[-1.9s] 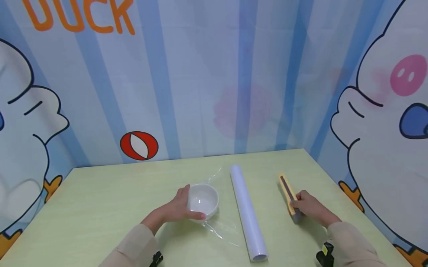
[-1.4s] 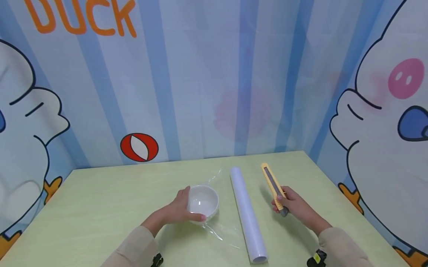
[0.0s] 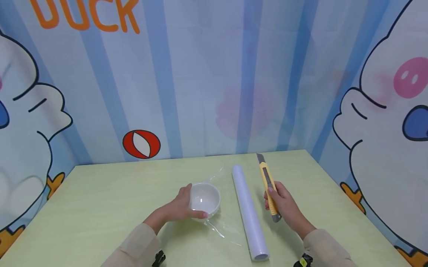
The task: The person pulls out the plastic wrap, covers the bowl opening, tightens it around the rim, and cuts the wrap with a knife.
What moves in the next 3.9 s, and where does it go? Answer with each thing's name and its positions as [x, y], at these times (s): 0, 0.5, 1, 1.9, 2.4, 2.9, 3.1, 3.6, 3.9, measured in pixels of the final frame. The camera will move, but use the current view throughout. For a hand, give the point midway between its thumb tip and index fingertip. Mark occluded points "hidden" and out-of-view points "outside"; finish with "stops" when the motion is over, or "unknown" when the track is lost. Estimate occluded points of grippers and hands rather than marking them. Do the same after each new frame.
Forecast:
yellow utility knife: [270, 191] [268, 195] [265, 196] [237, 191] [232, 191] [234, 194] [233, 194] [236, 198] [239, 200]
right hand: [262, 183] [260, 185] [258, 187] [233, 183] [228, 180] [231, 184] [231, 185] [232, 190] [234, 193]

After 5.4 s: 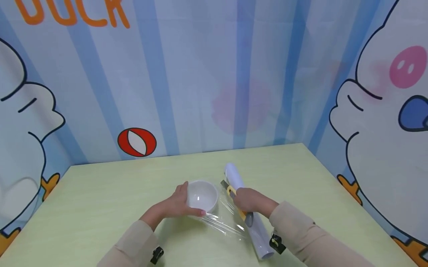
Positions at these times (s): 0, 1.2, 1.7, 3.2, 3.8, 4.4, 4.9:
yellow utility knife: [239, 206] [235, 200] [236, 205] hidden [277, 260] [292, 225] [277, 203]
left hand: [198, 192] [212, 178] [212, 178] [214, 169] [212, 166] [196, 182] [197, 193]
right hand: [234, 196] [230, 189] [231, 195] unknown

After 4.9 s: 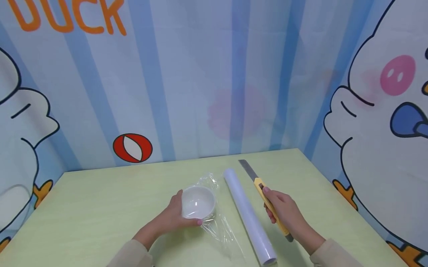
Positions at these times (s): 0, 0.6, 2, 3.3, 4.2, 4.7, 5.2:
yellow utility knife: [273, 208] [273, 202] [276, 201] [271, 203] [293, 201] [290, 204] [289, 205]
right hand: [260, 193] [262, 188] [265, 189] [262, 195] [282, 192] [280, 198] unknown

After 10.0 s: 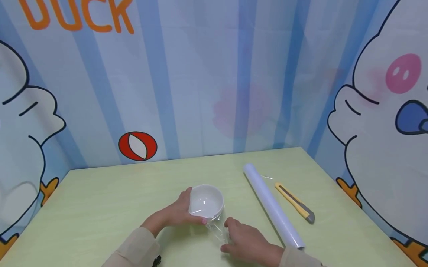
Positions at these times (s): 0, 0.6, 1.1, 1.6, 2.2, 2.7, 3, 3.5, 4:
clear plastic wrap sheet: [215, 219] [216, 214] [215, 212] [214, 210] [213, 208] stops
right hand: [223, 229] [231, 216] [230, 206] [224, 203] [223, 197] [223, 195] [219, 188] [218, 191] [216, 191]

